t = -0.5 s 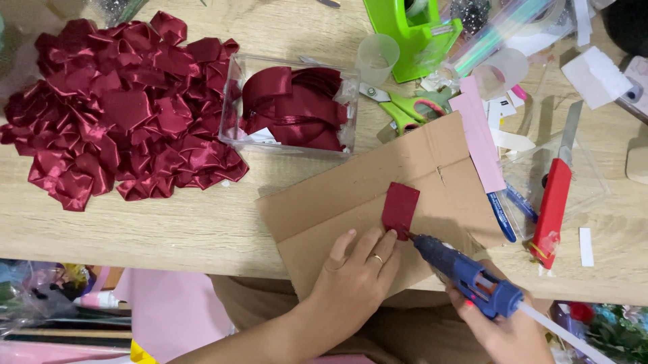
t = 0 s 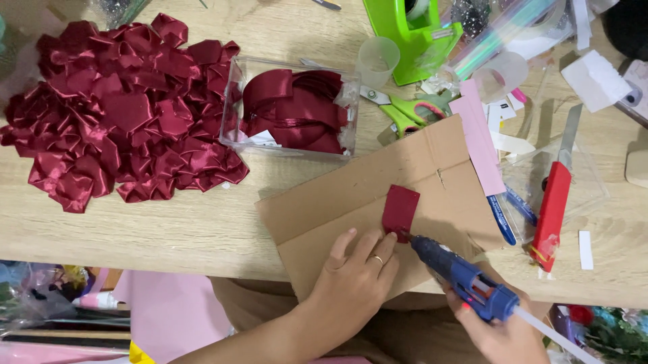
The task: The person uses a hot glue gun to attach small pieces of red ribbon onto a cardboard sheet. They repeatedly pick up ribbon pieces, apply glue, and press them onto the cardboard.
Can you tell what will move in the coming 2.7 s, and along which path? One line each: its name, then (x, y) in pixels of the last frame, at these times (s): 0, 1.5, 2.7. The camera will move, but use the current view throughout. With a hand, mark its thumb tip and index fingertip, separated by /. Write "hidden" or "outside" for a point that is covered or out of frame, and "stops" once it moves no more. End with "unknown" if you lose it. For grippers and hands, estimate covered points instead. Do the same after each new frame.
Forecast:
blue hot glue gun: (464, 278) (439, 285) (481, 279)
left hand: (379, 264)/(385, 262) (377, 220)/(354, 209) (378, 240)/(350, 218)
right hand: (449, 295)/(450, 271) (425, 300)/(431, 282) (457, 292)/(457, 294)

